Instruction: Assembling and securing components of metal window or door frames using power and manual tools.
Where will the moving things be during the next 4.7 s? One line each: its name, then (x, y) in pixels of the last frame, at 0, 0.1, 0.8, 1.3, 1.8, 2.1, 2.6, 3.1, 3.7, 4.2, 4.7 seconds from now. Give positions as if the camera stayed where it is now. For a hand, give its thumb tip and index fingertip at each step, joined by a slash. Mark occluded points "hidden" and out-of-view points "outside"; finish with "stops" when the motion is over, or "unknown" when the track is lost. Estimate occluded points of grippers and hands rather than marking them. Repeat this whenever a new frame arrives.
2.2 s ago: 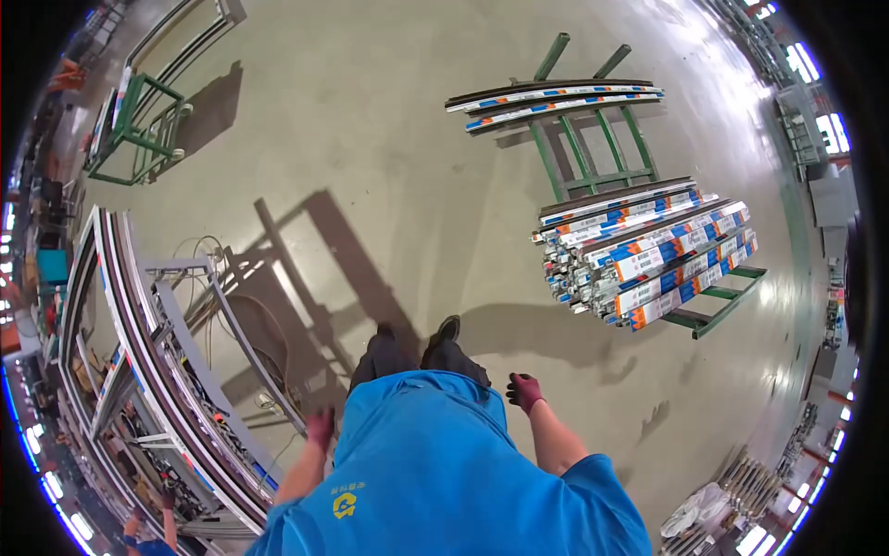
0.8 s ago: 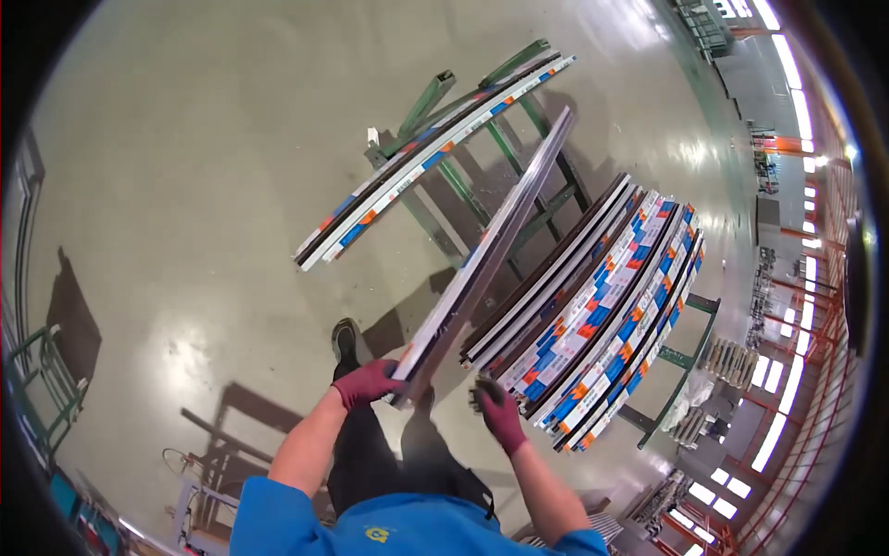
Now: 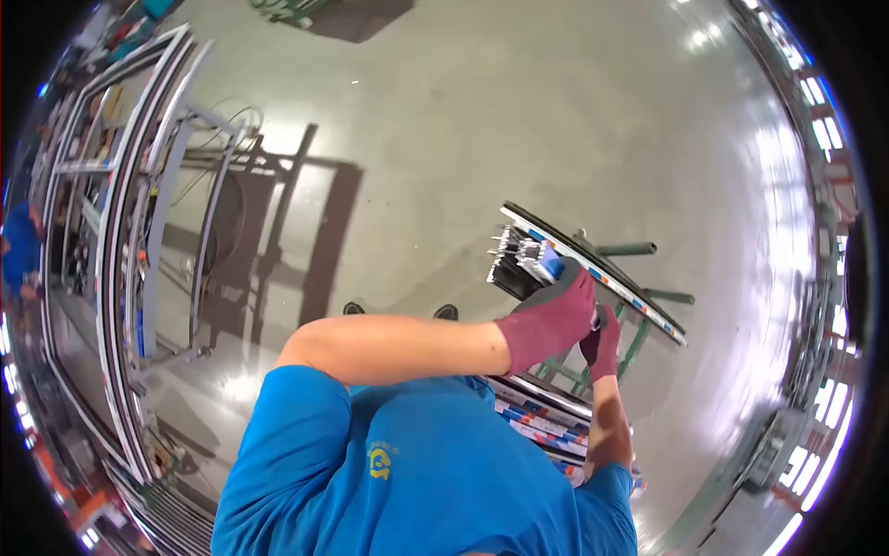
long aluminum profile with printed film: (553, 267) (527, 256) (151, 319) (74, 307) (43, 358) (42, 374) (48, 365) (48, 347) (34, 370) (46, 357) (54, 357)
left hand: (568, 310)/(572, 290) (529, 310)/(534, 293) (120, 357)/(104, 341) (171, 451)/(148, 439) (132, 390)/(130, 391) (111, 367)/(115, 374) (101, 348)/(109, 361) (86, 353)/(93, 348) (105, 372)/(102, 372) (79, 350)/(87, 348) (86, 355)/(92, 354)
right hand: (579, 324)/(595, 306) (557, 324)/(575, 307) (231, 351)/(211, 330) (138, 382)/(134, 384) (90, 342)/(92, 346) (83, 329)/(85, 339) (71, 324)/(72, 331) (78, 330)/(84, 328) (63, 327)/(68, 330) (88, 339)/(88, 337) (105, 353)/(110, 350)

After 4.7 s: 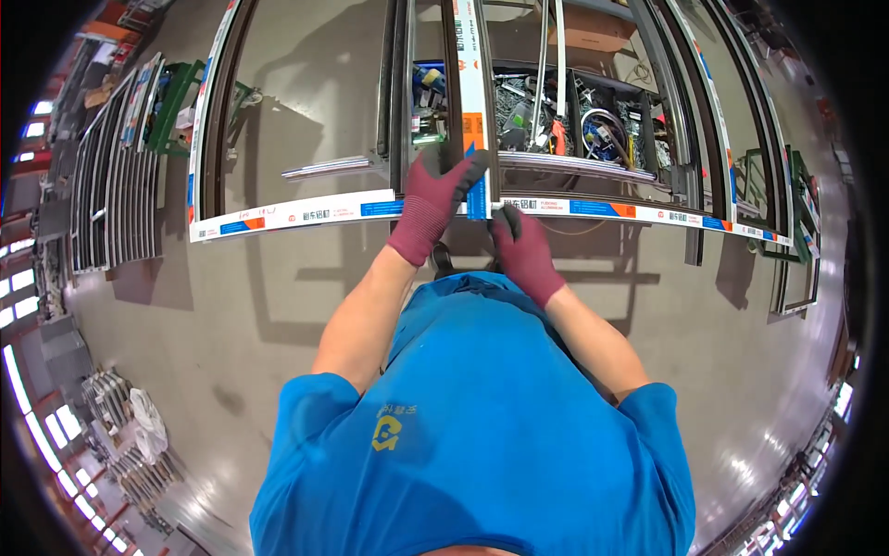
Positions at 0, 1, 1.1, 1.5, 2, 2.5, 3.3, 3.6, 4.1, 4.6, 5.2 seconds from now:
long aluminum profile with printed film: (469, 49) (450, 64) (444, 63) (447, 62) (451, 60) (462, 63) (457, 68) (454, 69) (429, 76) (426, 41) (427, 2)
left hand: (473, 156)/(465, 155) (451, 155)/(441, 155) (445, 150)/(439, 154) (450, 149)/(432, 153) (447, 137)/(436, 136) (457, 142)/(443, 142) (450, 145)/(432, 144) (444, 142)/(428, 140) (423, 157)/(423, 164) (392, 164)/(394, 173) (504, 148)/(488, 137)
right hand: (494, 222)/(493, 221) (466, 179)/(465, 167) (473, 180)/(473, 171) (457, 215)/(462, 207) (501, 169)/(498, 180) (455, 197)/(449, 183) (436, 194)/(440, 181) (484, 137)/(487, 137) (528, 234)/(525, 229) (571, 301)/(569, 299) (587, 304)/(582, 306)

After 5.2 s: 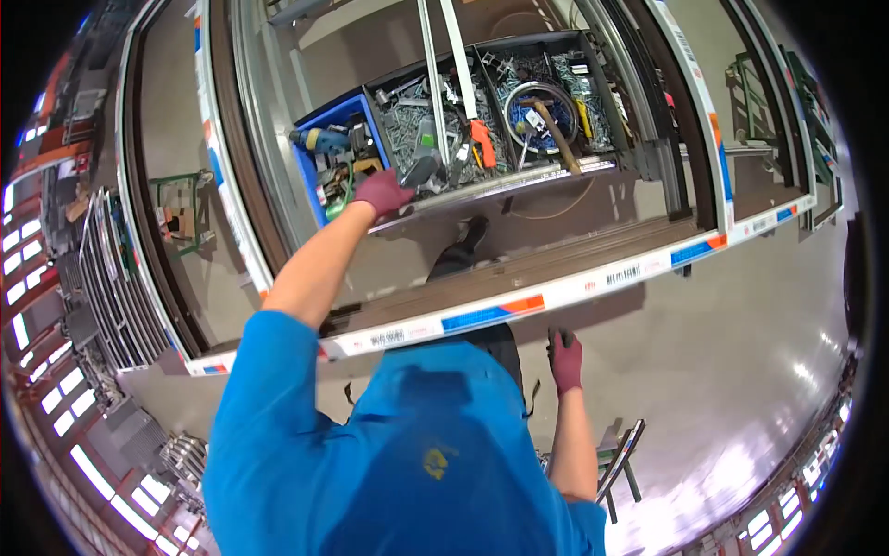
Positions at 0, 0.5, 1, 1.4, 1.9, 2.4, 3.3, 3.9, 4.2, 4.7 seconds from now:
pneumatic screwdriver with hose: (417, 175) (414, 197) (478, 260) (514, 316) (547, 369) (548, 360) (528, 452) (366, 460) (321, 444) (360, 437)
blue screw: hidden hidden hidden hidden hidden hidden hidden (280, 424) (251, 397) (336, 363)
left hand: (413, 194)/(398, 181) (398, 227)/(382, 211) (462, 276)/(475, 255) (556, 157)/(554, 144) (567, 112)/(554, 106) (554, 102)/(547, 99) (424, 399)/(443, 375) (281, 431)/(293, 424) (258, 408)/(268, 402) (270, 379)/(277, 370)
right hand: (556, 336)/(552, 335) (510, 332)/(516, 318) (501, 279)/(476, 266) (521, 313)/(519, 301) (538, 368)/(531, 370) (541, 358)/(534, 360) (505, 472)/(534, 445) (371, 479)/(383, 454) (326, 461)/(338, 439) (361, 450)/(376, 433)

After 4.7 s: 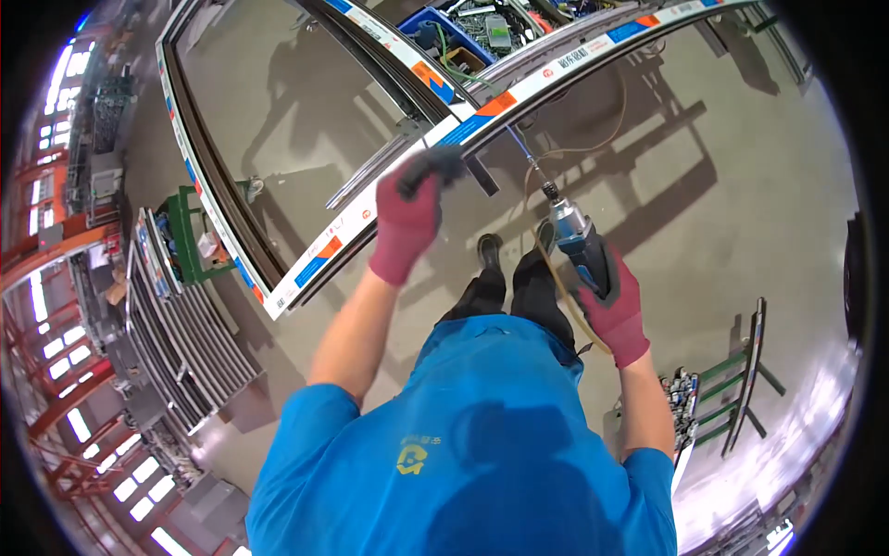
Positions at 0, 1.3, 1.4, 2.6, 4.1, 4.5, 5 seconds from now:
pneumatic screwdriver with hose: (581, 245) (531, 231) (532, 231) (521, 225) (514, 206) (518, 206) (543, 229)
blue screw: (518, 140) (482, 150) (484, 150) (475, 146) hidden hidden hidden
left hand: (436, 173)/(450, 145) (473, 88)/(455, 90) (472, 87)/(455, 89) (466, 92)/(463, 87) (472, 100)/(467, 91) (472, 98)/(478, 88) (464, 121)/(469, 107)
right hand: (581, 288)/(595, 239) (536, 269)/(555, 230) (536, 269)/(556, 230) (523, 265)/(545, 227) (515, 245)/(539, 205) (522, 244)/(543, 204) (551, 275)/(562, 229)

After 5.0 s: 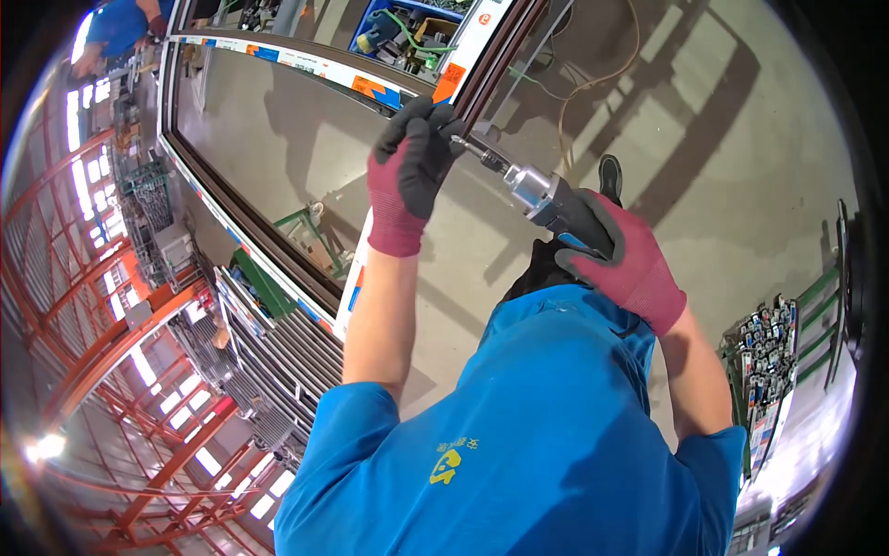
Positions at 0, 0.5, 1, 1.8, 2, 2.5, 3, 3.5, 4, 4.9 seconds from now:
pneumatic screwdriver with hose: (553, 206) (550, 211) (561, 201) (560, 190) (557, 182) (558, 179) (547, 171) (552, 166) (548, 55) outside
left hand: (416, 120)/(423, 98) (449, 139)/(451, 116) (490, 136)/(497, 118) (483, 128)/(494, 114) (473, 133)/(482, 126) (411, 102)/(412, 105) (414, 101)/(414, 108) (418, 126)/(422, 95) (434, 123)/(444, 118) (431, 153)/(439, 161)
right hand: (573, 260)/(578, 198) (565, 262)/(572, 203) (573, 246)/(587, 193) (575, 232)/(586, 179) (576, 222)/(583, 169) (576, 218)/(581, 163) (558, 208)/(568, 154) (564, 205)/(575, 153) (524, 97)/(530, 31) outside

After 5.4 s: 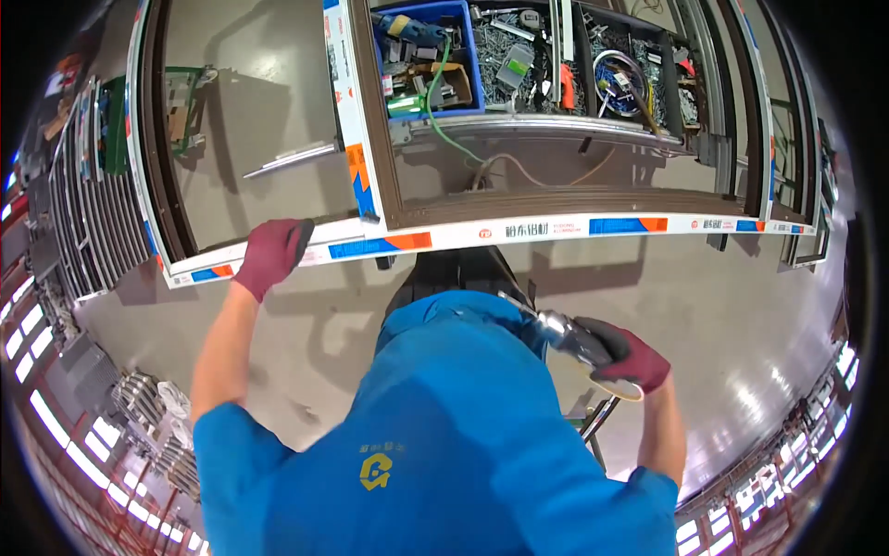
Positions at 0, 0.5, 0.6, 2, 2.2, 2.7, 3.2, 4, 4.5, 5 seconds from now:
pneumatic screwdriver with hose: (576, 341) (560, 174) (543, 162) (527, 105) (527, 105) (527, 105) (527, 105) hidden hidden hidden
short white spacer strip: (271, 243) (265, 207) (241, 206) (566, 87) (537, 63) (558, 66) stops
long thin grooved white strip: hidden hidden hidden outside outside outside outside (146, 110) (138, 49) (135, 55)
left hand: (305, 231)/(302, 229) (280, 204)/(268, 190) (268, 188)/(257, 175) (614, 208)/(643, 168) (542, 217)/(548, 167) (396, 212)/(353, 179) (421, 204)/(368, 170) (172, 184)/(147, 188) (155, 154)/(151, 145) (158, 144)/(157, 143)
right hand: (595, 376)/(582, 320) (573, 203)/(562, 207) (574, 196)/(563, 197) (545, 89)/(549, 99) (540, 71)/(552, 85) (574, 58)/(586, 59) (669, 113)/(661, 124) (236, 171)/(248, 170) (155, 94)/(166, 99) (153, 84)/(166, 89)

